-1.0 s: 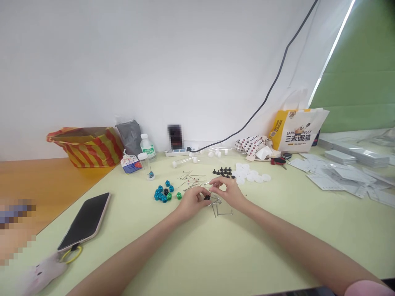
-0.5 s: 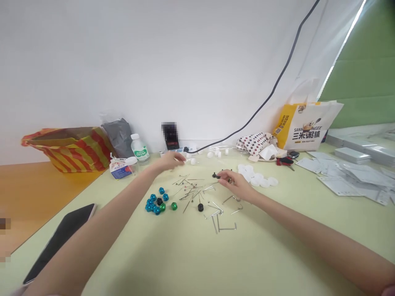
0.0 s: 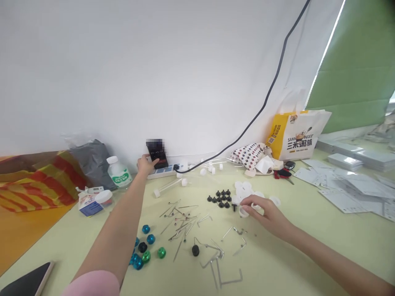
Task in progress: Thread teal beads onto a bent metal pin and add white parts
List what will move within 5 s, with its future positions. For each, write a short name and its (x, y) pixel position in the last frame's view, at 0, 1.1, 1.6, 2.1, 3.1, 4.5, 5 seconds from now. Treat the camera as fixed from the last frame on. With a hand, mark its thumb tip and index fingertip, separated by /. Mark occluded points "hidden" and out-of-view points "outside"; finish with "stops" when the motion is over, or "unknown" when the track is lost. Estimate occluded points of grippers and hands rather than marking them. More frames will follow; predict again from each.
white patterned cloth bag: (254, 157) (254, 157) (251, 156) (245, 150) (248, 155) (264, 151) (264, 151)
blue and white printed packet: hidden hidden hidden hidden hidden (288, 168) (293, 185)
left hand: (158, 160)/(150, 157) (161, 156)/(152, 157) (209, 153)/(208, 148) (248, 153)/(246, 153) (243, 160)/(242, 160) (279, 160)/(273, 151) (300, 194)/(289, 194)
right hand: (246, 207)/(242, 209) (246, 199)/(245, 205) (266, 162)/(258, 158) (259, 150)/(253, 144) (252, 154)/(253, 151) (313, 166)/(308, 170) (304, 180)/(299, 186)

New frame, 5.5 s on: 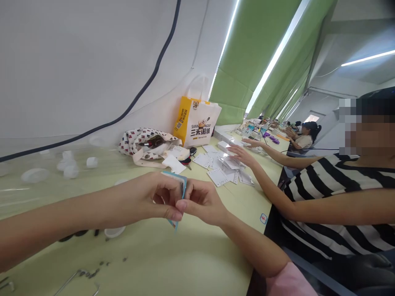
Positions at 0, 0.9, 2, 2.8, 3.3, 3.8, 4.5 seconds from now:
blue and white printed packet: (177, 196) (169, 202) (171, 194) (173, 191) (172, 187) (171, 185) (173, 175)
left hand: (187, 215)/(179, 217) (182, 203)/(176, 215) (177, 202)/(170, 211) (176, 200)/(170, 211) unknown
right hand: (181, 208)/(192, 206) (177, 216)/(189, 203) (182, 214)/(183, 203) (179, 216)/(184, 206) (177, 214)/(184, 207) (175, 203)/(180, 198) (180, 203)/(180, 205)

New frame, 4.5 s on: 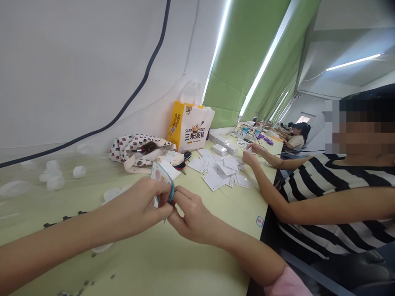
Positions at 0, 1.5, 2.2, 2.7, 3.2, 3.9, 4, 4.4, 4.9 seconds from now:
blue and white printed packet: (164, 183) (153, 190) (167, 174) (170, 178) (171, 173) (169, 176) (167, 177) (157, 193) (162, 191)
left hand: (166, 208)/(159, 212) (171, 196)/(186, 175) (160, 184)/(176, 156) (166, 193)/(175, 155) (156, 183)/(161, 171) (154, 188)/(159, 175) (151, 187)/(156, 169) (161, 184)/(160, 177) (161, 194)/(159, 191)
right hand: (172, 211)/(171, 214) (185, 187)/(183, 184) (188, 183)/(183, 177) (186, 184)/(186, 174) (190, 180)/(188, 172) (187, 183)/(184, 181) (188, 182)/(183, 183) (184, 187)/(178, 191) (193, 174)/(190, 179)

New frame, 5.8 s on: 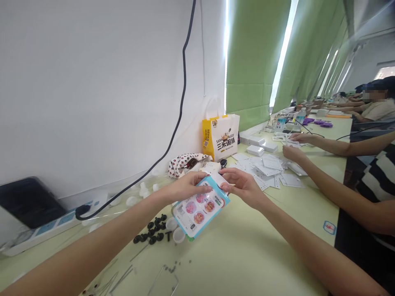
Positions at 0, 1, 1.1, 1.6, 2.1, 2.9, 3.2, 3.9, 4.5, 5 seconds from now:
blue and white printed packet: (201, 207) (194, 211) (192, 212) (201, 199) (218, 204) (211, 200) (218, 193) (222, 182) (223, 190) (216, 168)
small white patch: (220, 179) (212, 188) (211, 187) (217, 185) (225, 186) hidden hidden hidden hidden hidden
left hand: (215, 190)/(217, 188) (208, 195)/(212, 198) (207, 196)/(211, 198) (222, 203)/(215, 175) (230, 206)/(228, 178) (229, 203)/(224, 172) (232, 195)/(229, 168) (229, 190)/(228, 171) (227, 197)/(234, 178) (216, 177)/(223, 158)
right hand: (226, 188)/(220, 176) (220, 198)/(215, 196) (219, 198)/(214, 196) (221, 191)/(220, 190) (227, 187)/(227, 187) (248, 176)/(244, 169) (243, 174)/(248, 154) (236, 177)/(237, 162) (236, 184)/(234, 166) (234, 170)/(235, 165)

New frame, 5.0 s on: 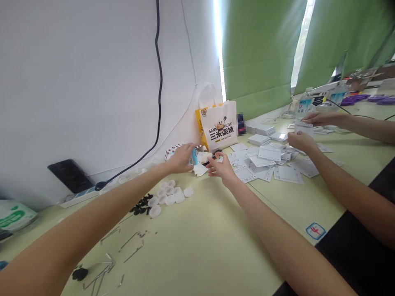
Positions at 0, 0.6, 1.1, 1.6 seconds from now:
left hand: (192, 166)/(201, 147) (194, 145)/(196, 139) (206, 203)/(216, 195) unknown
right hand: (209, 159)/(215, 154) (211, 166)/(215, 149) (220, 156)/(223, 139) outside

